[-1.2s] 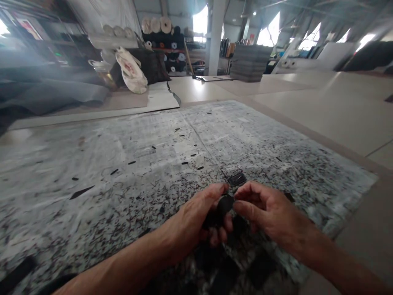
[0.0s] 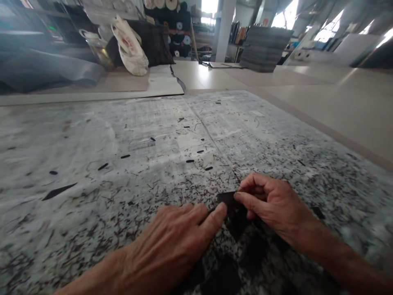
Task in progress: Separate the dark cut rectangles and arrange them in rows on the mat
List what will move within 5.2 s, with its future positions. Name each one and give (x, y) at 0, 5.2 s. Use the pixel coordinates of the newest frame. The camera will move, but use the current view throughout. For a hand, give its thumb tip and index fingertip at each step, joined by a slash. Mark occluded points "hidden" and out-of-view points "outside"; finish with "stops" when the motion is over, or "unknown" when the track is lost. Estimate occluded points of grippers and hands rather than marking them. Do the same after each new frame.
left hand: (200, 234)/(224, 218) (208, 195)/(220, 198)
right hand: (235, 195)/(239, 199) (254, 213)/(235, 209)

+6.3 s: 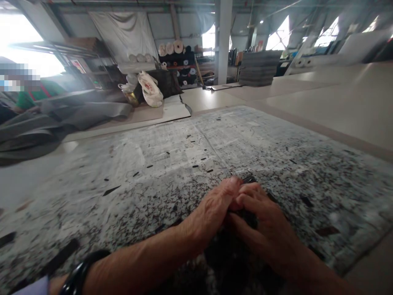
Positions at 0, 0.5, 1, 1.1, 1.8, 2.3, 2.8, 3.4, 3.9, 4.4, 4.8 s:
dark cut rectangle: (238, 192) (241, 189) (254, 180) (249, 181) stops
left hand: (238, 178)/(253, 197) (242, 193)/(239, 186) (229, 183)/(240, 184) (225, 188)/(239, 188) (240, 210)/(247, 189) (242, 211)/(245, 187) (241, 212)/(244, 188) (242, 210)/(244, 188) (243, 212)/(245, 191) (248, 213)/(248, 192) (251, 214)/(247, 193)
right hand: (232, 210)/(234, 218) (244, 193)/(247, 195) (262, 176)/(264, 176) (257, 177)/(259, 177) (254, 179)/(255, 181) (253, 178)/(253, 180) (255, 176)/(255, 180) (254, 176)/(254, 180) (254, 176)/(255, 180) (257, 170)/(255, 170) (269, 177)/(253, 174)

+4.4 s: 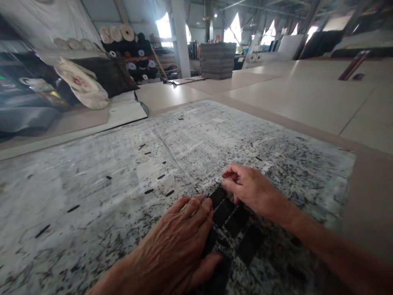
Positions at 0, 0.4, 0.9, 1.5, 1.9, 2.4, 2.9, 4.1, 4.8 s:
left hand: (220, 257)/(218, 217) (222, 259)/(218, 218) (220, 260)/(216, 216) (219, 258)/(215, 217) outside/(212, 236) outside/(219, 252) outside/(172, 246) unknown
right hand: (226, 181)/(224, 181) (238, 191)/(221, 190) (239, 209)/(219, 198) (229, 221)/(216, 204) (226, 233)/(216, 206) (227, 223)/(217, 210) outside/(187, 277) unknown

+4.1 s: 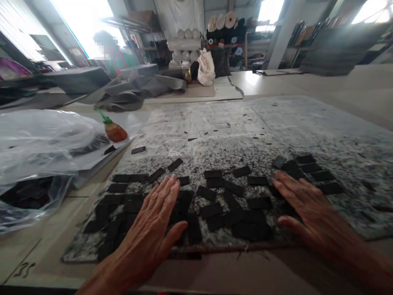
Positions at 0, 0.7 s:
left hand: (180, 220)/(179, 186) (143, 214)/(135, 185)
right hand: (273, 219)/(268, 183) (239, 249)/(228, 209)

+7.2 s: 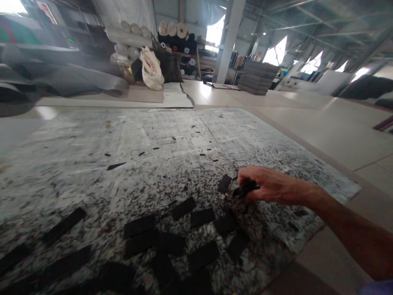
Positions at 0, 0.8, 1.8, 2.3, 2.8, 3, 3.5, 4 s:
stack of dark rectangles: (246, 188) outside outside outside outside outside outside outside
right hand: (245, 196)/(242, 190) outside unknown

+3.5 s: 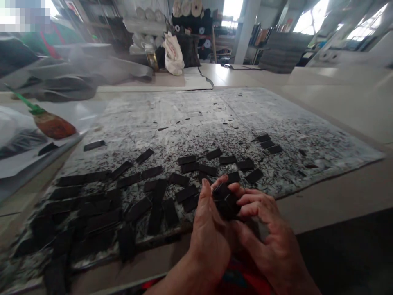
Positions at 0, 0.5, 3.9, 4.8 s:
stack of dark rectangles: (225, 202) (227, 213) hidden hidden
small bunch of dark rectangles: hidden hidden (275, 146) (291, 148)
left hand: (206, 183)/(223, 180) (239, 200)/(231, 203) unknown
right hand: (237, 220)/(241, 221) (248, 211)/(253, 214) (279, 150)/(272, 145) (291, 156)/(284, 150)

